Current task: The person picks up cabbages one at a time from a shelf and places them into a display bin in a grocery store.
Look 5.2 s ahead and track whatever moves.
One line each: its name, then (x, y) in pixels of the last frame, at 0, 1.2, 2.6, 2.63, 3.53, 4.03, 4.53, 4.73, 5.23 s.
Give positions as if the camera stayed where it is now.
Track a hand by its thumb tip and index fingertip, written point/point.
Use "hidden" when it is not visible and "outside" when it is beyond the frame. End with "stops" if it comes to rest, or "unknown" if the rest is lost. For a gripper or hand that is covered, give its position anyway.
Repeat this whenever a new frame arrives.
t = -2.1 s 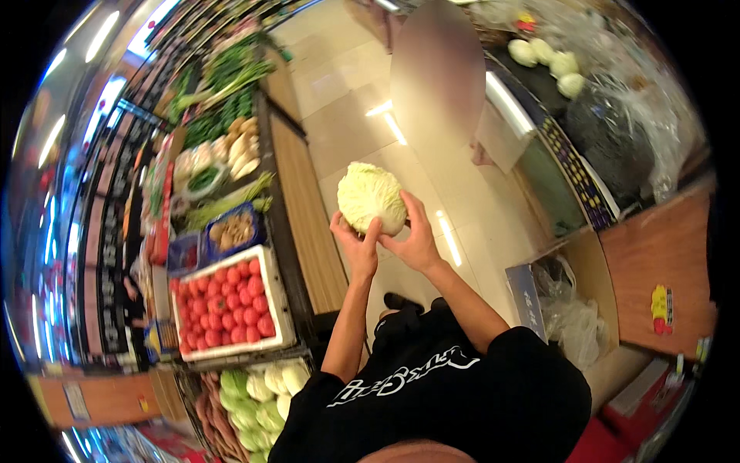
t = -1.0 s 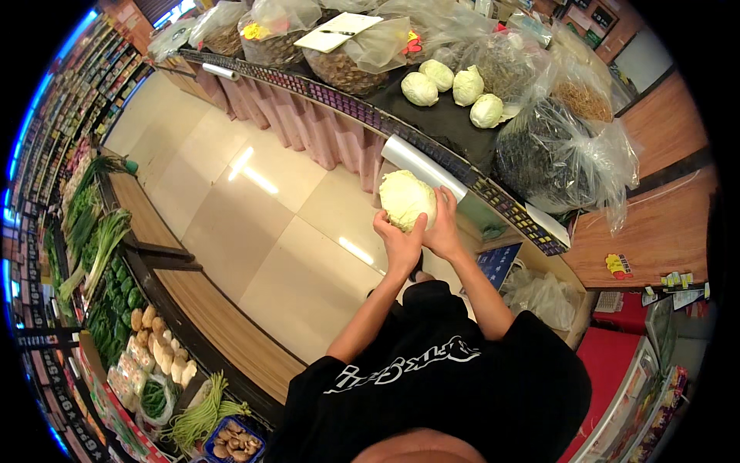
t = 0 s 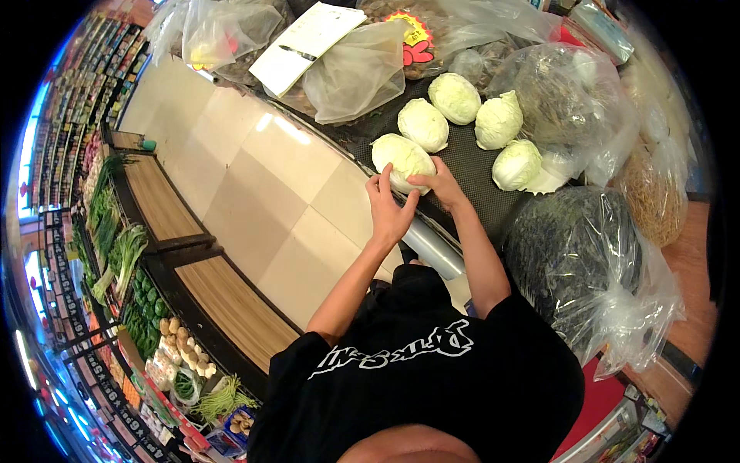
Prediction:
left hand: (415, 192)/(388, 165) (434, 154)/(422, 102) (362, 410)/(353, 414) (364, 414)/(356, 418) outside outside outside stops
right hand: (412, 176)/(418, 158) (402, 176)/(408, 153) (328, 371)/(309, 353) (333, 385)/(313, 369) (379, 458)/(370, 451) outside outside outside outside

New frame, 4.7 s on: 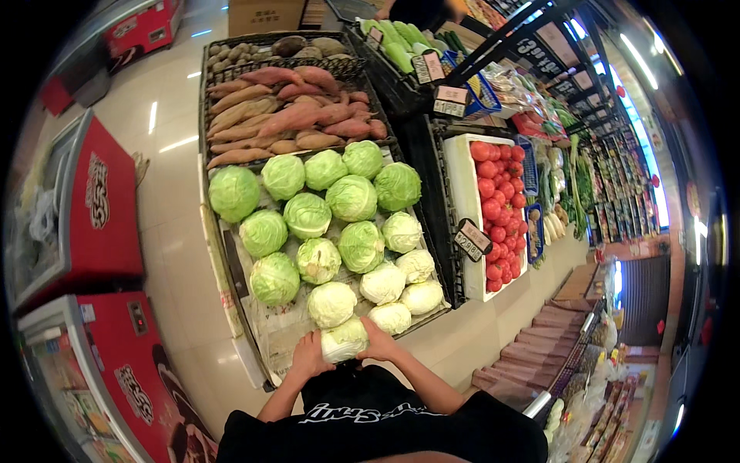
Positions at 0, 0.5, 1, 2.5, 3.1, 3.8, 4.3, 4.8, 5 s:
long pale napa cabbage: (345, 340) (339, 339) (336, 337) (474, 387) (510, 392) (544, 396) (558, 422) (556, 429) (553, 427)
left hand: (334, 368)/(320, 333) (326, 368)/(315, 331) (318, 361)/(310, 327) (435, 389)/(439, 363) (487, 383)/(481, 377) (538, 389)/(528, 390) (549, 418)/(543, 417) (544, 425)/(551, 419) (540, 424)/(546, 418)
right hand: (358, 357)/(362, 315) (351, 359)/(356, 318) (344, 353)/(344, 320) (468, 391)/(490, 366) (507, 394)/(506, 389) (528, 410)/(517, 408) (544, 427)/(539, 426) stops

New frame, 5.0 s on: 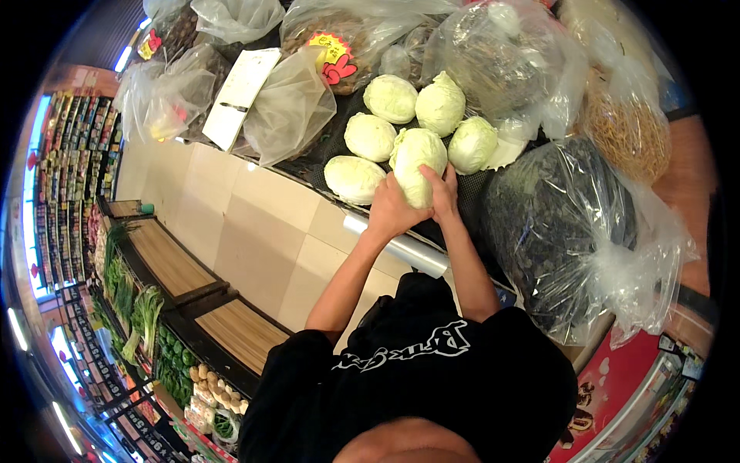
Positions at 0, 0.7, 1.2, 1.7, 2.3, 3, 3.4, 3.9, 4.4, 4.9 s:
left hand: (429, 210)/(399, 176) (426, 211)/(401, 183) (355, 367)/(335, 370) (416, 452)/(419, 455) outside outside outside outside outside outside
right hand: (424, 167)/(432, 154) (433, 159)/(446, 154) (342, 230)/(367, 186) (365, 438)/(343, 430) outside outside outside outside outside outside

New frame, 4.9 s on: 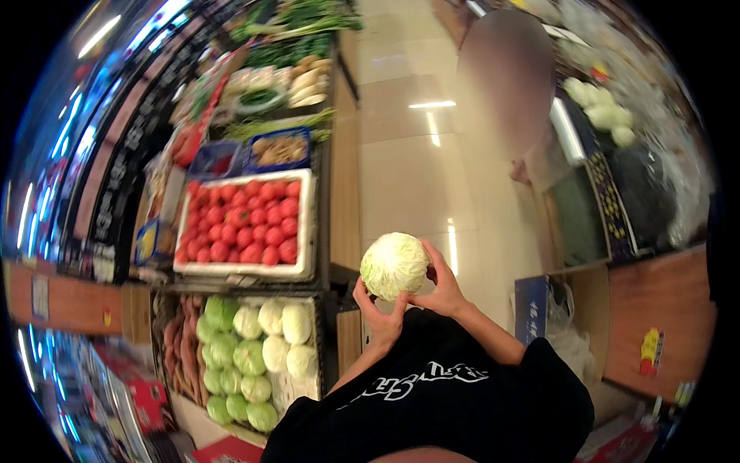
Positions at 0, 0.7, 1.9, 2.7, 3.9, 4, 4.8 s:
round pale cabbage: (394, 265) (544, 145) (613, 138) (616, 134) hidden hidden hidden
left hand: (404, 294)/(365, 275) (533, 179)/(520, 132) (611, 150)/(603, 132) (617, 149)/(607, 127) (381, 343)/(381, 351) (372, 352)/(375, 360) (307, 369)/(313, 378)
right hand: (406, 297)/(424, 242) (532, 184)/(557, 166) (606, 153)/(597, 162) (620, 160)/(608, 164) (383, 281)/(371, 269) (371, 298)/(360, 286) (311, 357)/(320, 345)

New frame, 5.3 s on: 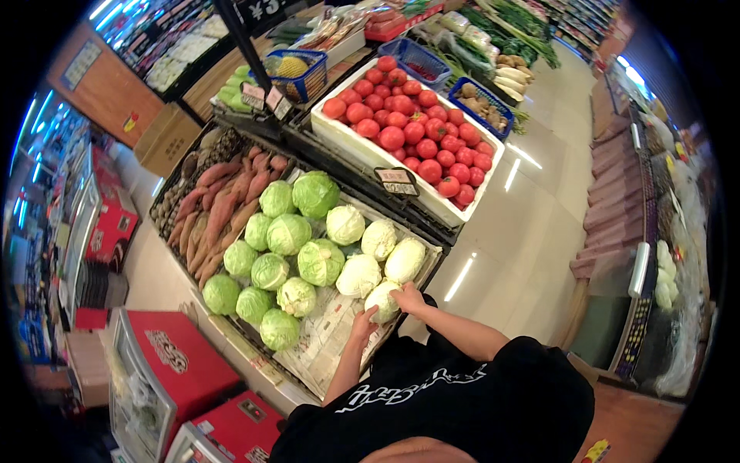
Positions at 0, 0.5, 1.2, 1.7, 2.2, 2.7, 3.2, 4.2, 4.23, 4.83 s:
pale leafy napa cabbage: (384, 301) (392, 307) (540, 261) (591, 272) (624, 257) (658, 256) (675, 264) (669, 286) (670, 286) hidden
left hand: (375, 305)/(376, 307) (381, 316)/(369, 316) (520, 275)/(504, 254) (570, 274)/(563, 255) (608, 257)/(602, 244) (647, 257)/(643, 244) (668, 264)/(667, 253) (660, 256)/(662, 244) (656, 251)/(657, 239) (581, 230)/(566, 220)
right hand: (390, 291)/(403, 287) (402, 302)/(414, 299) (539, 273)/(548, 267) (585, 285)/(588, 284) (617, 273)/(617, 278) (650, 274)/(650, 279) (666, 282)/(665, 284) (664, 303)/(662, 303) (665, 300)/(663, 301) (614, 191)/(613, 189)

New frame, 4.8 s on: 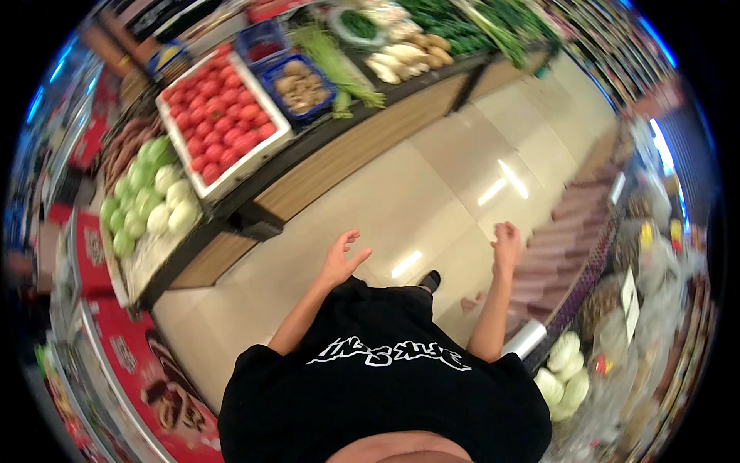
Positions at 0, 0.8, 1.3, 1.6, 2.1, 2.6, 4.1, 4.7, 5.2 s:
smooth pale napa cabbage: (184, 216) (184, 216) (184, 216) (189, 220) (201, 222) (190, 227) (378, 290) (494, 333) (546, 402)
left hand: (370, 253)/(358, 232) (227, 271)/(221, 272) (183, 242)/(187, 248) (182, 234)/(187, 246) (201, 231)/(209, 236) (187, 237)/(191, 239) (366, 262)/(369, 263) (487, 310)/(488, 307) (537, 381)/(536, 378)
right hand: (498, 228)/(505, 225) (250, 256)/(250, 240) (197, 231)/(206, 212) (194, 223)/(205, 206) (204, 219)/(222, 207) (191, 232)/(209, 216) (379, 299)/(399, 310) (480, 345)/(489, 359) (533, 414)/(537, 423)

